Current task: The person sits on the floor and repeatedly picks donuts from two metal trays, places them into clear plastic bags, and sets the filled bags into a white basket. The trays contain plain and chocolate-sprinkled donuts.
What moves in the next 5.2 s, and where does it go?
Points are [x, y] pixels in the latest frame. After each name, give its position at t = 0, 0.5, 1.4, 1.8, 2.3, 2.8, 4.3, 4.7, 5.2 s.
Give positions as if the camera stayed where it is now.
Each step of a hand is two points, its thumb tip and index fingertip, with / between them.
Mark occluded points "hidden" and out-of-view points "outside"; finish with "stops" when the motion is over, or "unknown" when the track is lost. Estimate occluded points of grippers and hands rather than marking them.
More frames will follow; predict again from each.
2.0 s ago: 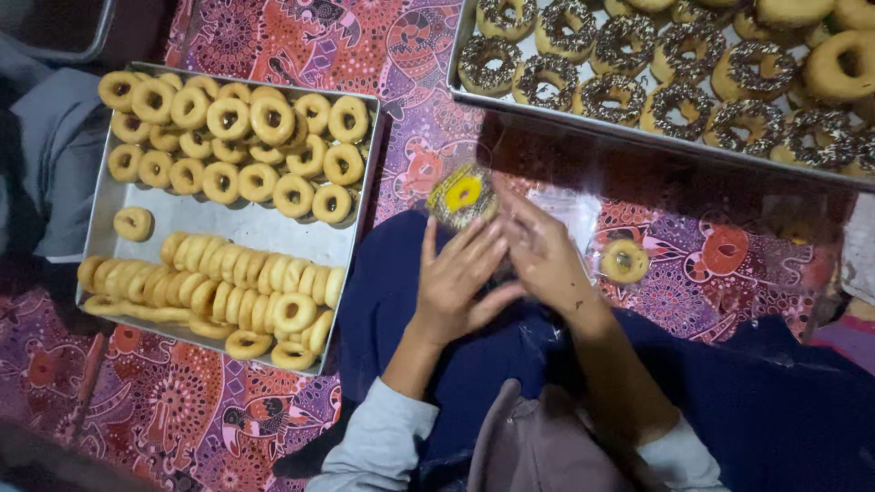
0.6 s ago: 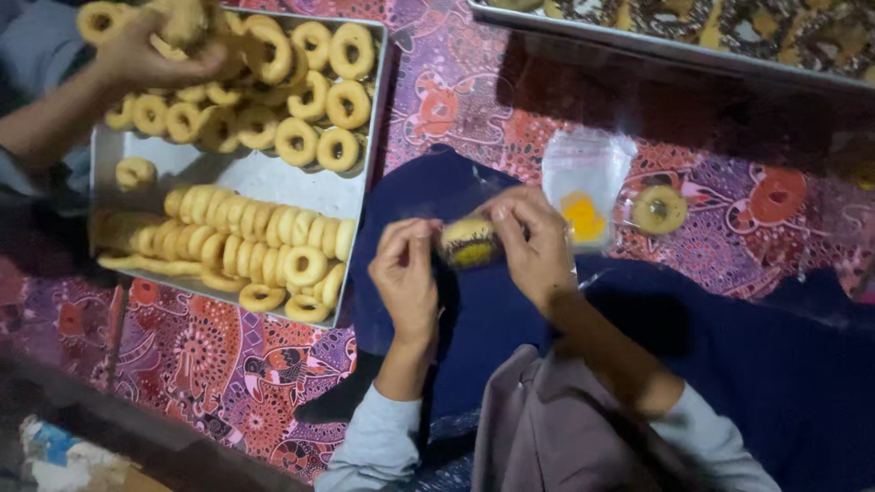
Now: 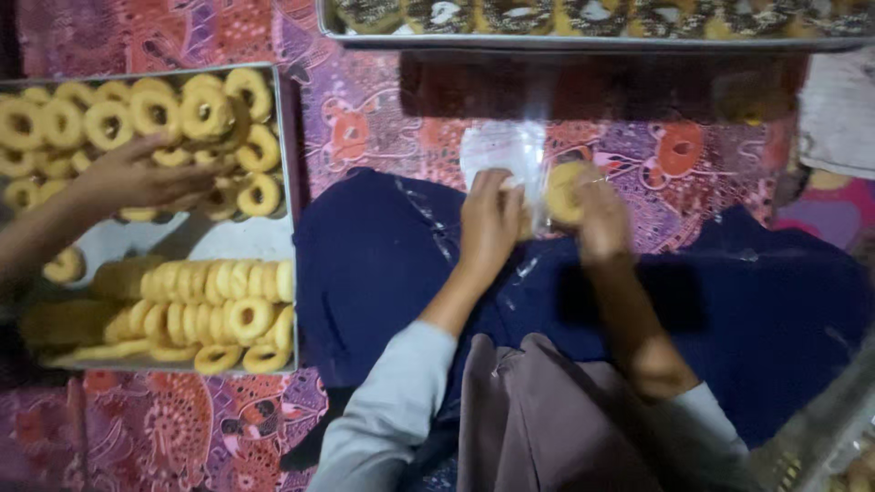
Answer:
sprinkled donut in clear bag: [567, 193] [588, 190] outside hidden hidden hidden hidden hidden hidden
sprinkled donut in clear bag: [554, 215] [597, 200] outside hidden hidden hidden hidden hidden hidden
chocolate-sprinkled donut: hidden hidden hidden hidden hidden hidden outside outside [679, 43]
clear plastic bag with yellow logo: hidden hidden hidden hidden hidden hidden [631, 53] [594, 11] [555, 24]
left hand: [520, 195]/[510, 190] [544, 171]/[545, 170] [591, 176]/[579, 171] [529, 176]/[526, 166] [521, 179]/[516, 172] [521, 164]/[513, 164] [595, 73]/[556, 14] outside [475, 7]/outside
right hand: [581, 195]/[575, 179] [599, 188]/[585, 182] outside outside outside outside [612, 137]/[618, 83] outside [619, 125]/[672, 46]

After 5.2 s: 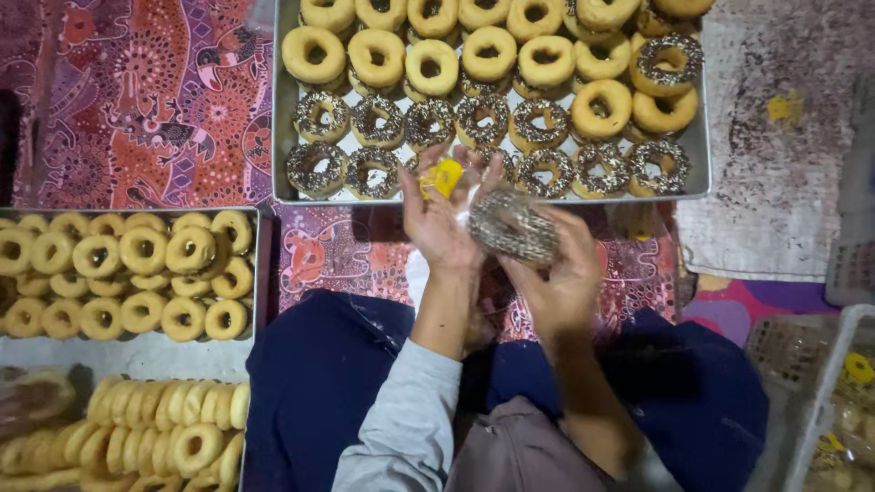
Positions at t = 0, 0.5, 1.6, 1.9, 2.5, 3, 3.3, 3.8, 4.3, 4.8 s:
chocolate-sprinkled donut: [513, 228] [456, 249] [337, 460] [346, 430] [314, 376] [495, 290] [513, 297] stops
clear plastic bag with yellow logo: [454, 187] [458, 234] [352, 441] [354, 411] [318, 371] [496, 290] [513, 297] stops
chocolate-sprinkled donut: hidden hidden hidden hidden hidden hidden hidden hidden [651, 92] [449, 245]
clear plastic bag with yellow logo: hidden hidden hidden hidden hidden hidden [447, 287] [481, 267] [441, 236] [424, 234]
left hand: [395, 173]/[437, 148] [498, 298]/[460, 268] [335, 417]/[344, 405] [313, 431]/[308, 416] [300, 408]/[309, 417] [432, 295]/[425, 285] [451, 294]/[442, 284] [476, 299]/[468, 289] [394, 210]/[410, 201] [354, 208]/[392, 175]
right hand: [511, 262]/[540, 206] [477, 266]/[491, 216] [355, 393]/[333, 369] [371, 418]/[364, 373] [363, 370]/[371, 371] [506, 270]/[509, 268] [460, 274]/[471, 259] [483, 298]/[481, 268] [617, 108]/[680, 83] [445, 275]/[461, 227]

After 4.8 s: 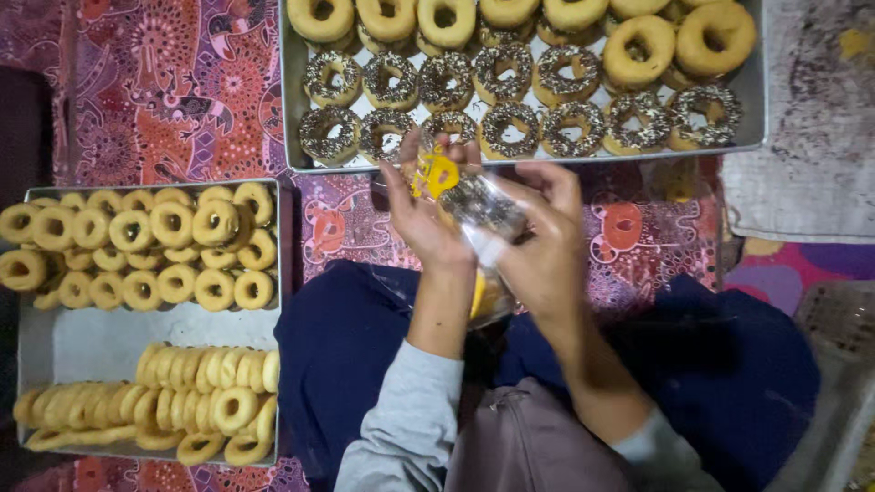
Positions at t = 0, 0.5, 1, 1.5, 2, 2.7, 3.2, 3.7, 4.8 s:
chocolate-sprinkled donut: [548, 264] [548, 264] [548, 264] [548, 264] [548, 264] [558, 278] [658, 343] outside hidden
clear plastic bag with yellow logo: [548, 264] [548, 264] [548, 264] [548, 264] [548, 264] [558, 278] [658, 343] outside hidden
chocolate-sprinkled donut: [481, 206] [397, 300] [364, 399] [366, 364] [363, 358] [561, 257] [661, 324] outside hidden
clear plastic bag with yellow logo: [454, 195] [400, 299] [363, 395] [365, 360] [363, 358] [561, 257] [661, 324] outside hidden
left hand: [381, 168]/[420, 132] [417, 337]/[415, 319] [347, 370]/[350, 356] [327, 383]/[309, 367] [339, 371]/[342, 381] [551, 256]/[533, 249] [652, 355]/[656, 312] [593, 287]/[583, 264] [508, 251]/[507, 253]
right hand: [476, 239]/[494, 187] [426, 321]/[417, 279] [356, 394]/[343, 379] [382, 369]/[371, 339] [403, 345]/[410, 346] [570, 251]/[593, 234] [691, 286]/[641, 285] outside outside

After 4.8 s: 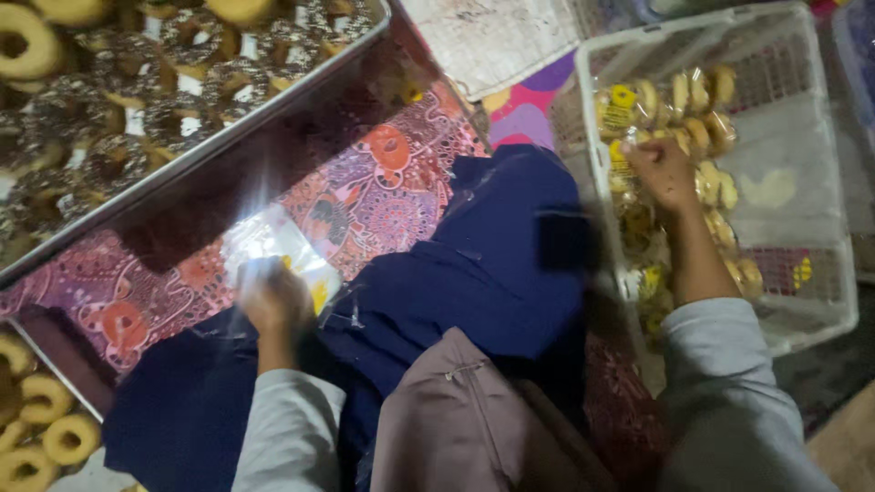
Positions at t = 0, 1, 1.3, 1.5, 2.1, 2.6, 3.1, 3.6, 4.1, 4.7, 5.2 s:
chocolate-sprinkled donut: hidden hidden hidden hidden [108, 28] [136, 46] [48, 242] [21, 472] outside outside [146, 465]
clear plastic bag with yellow logo: hidden hidden [281, 273] [259, 280] [196, 170] [114, 190] [95, 229] [100, 424] [156, 488] [129, 491] [164, 446]
left hand: [282, 266]/[282, 268] [234, 281]/[232, 284] [230, 239]/[223, 238] [232, 242]/[229, 237] [199, 222]/[166, 215] [39, 207]/[65, 191] [14, 245]/[35, 183] [114, 424]/[91, 418] outside/[142, 471] outside [110, 483]/[130, 465]

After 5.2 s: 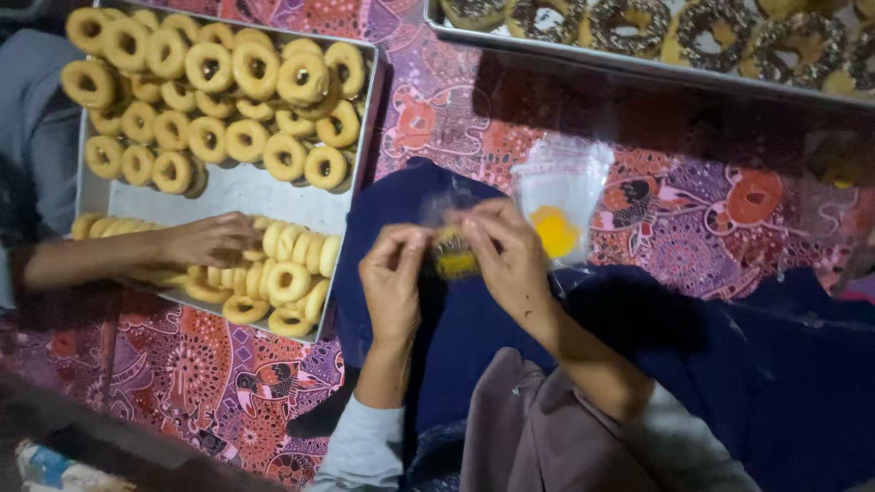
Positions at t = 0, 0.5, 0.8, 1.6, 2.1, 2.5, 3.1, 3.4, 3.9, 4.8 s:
chocolate-sprinkled donut: [454, 251] [448, 233] [451, 231] [649, 210] stops
clear plastic bag with yellow logo: [454, 243] [447, 234] [450, 232] [649, 210] stops
chocolate-sprinkled donut: outside outside outside outside outside outside [694, 66] [541, 119] [425, 304] [455, 291]
clear plastic bag with yellow logo: hidden hidden hidden [604, 165] [771, 40] [676, 26] [692, 60] [549, 135] [426, 296] [455, 284]
left hand: [416, 232]/[425, 230] [397, 240]/[398, 248] [432, 244]/[431, 250] [599, 117]/[602, 98] outside outside [675, 155]/[640, 102] [579, 239]/[586, 201] [404, 250]/[418, 246] [404, 256]/[412, 243]
right hand: [478, 229]/[464, 222] [460, 201]/[459, 206] [479, 224]/[492, 215] [652, 156]/[675, 117] [860, 44]/outside outside [688, 111]/[748, 42] [584, 181]/[580, 118] [427, 284]/[406, 260] [470, 251]/[443, 244]

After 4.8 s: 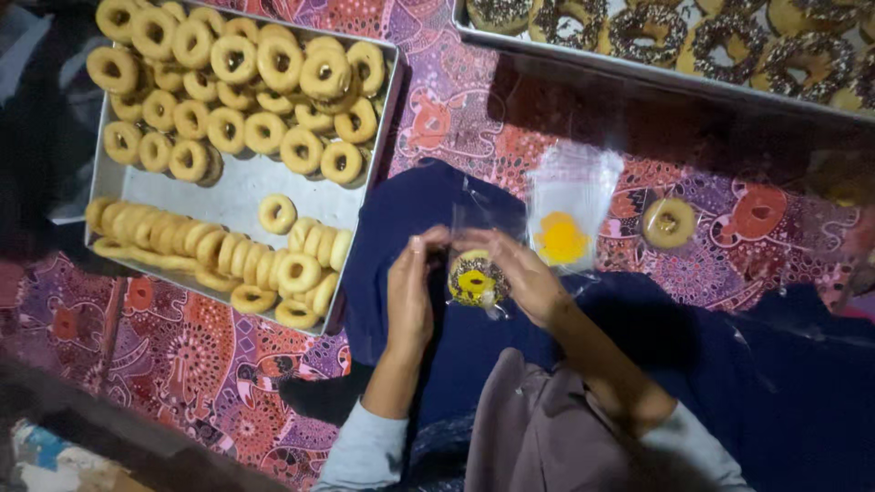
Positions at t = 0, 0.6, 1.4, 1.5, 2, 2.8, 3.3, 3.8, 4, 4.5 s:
chocolate-sprinkled donut: [669, 223] [669, 223] outside outside hidden hidden hidden hidden hidden hidden
clear plastic bag with yellow logo: [669, 223] [669, 223] outside outside hidden hidden hidden hidden hidden hidden
chocolate-sprinkled donut: [477, 277] [548, 218] outside outside hidden hidden hidden hidden hidden hidden
clear plastic bag with yellow logo: [477, 271] [548, 218] outside outside hidden hidden hidden hidden hidden hidden
chocolate-sprinkled donut: hidden hidden hidden hidden hidden hidden [839, 11] [699, 36] [717, 46] [765, 59]
clear plastic bag with yellow logo: hidden hidden hidden hidden hidden [724, 70] outside outside outside [587, 31]
left hand: [429, 239]/[437, 227] [521, 231]/[516, 233] [734, 269]/[765, 241] [651, 225]/[650, 208] [640, 216]/[654, 198] [700, 36]/outside outside outside [682, 32]/outside [583, 47]/[598, 72]
right hand: [493, 240]/[465, 233] [559, 218]/[562, 203] outside outside [753, 212]/[750, 197] [709, 120]/[717, 88] [795, 46]/outside [675, 93]/outside [684, 91]/outside [730, 93]/[794, 27]

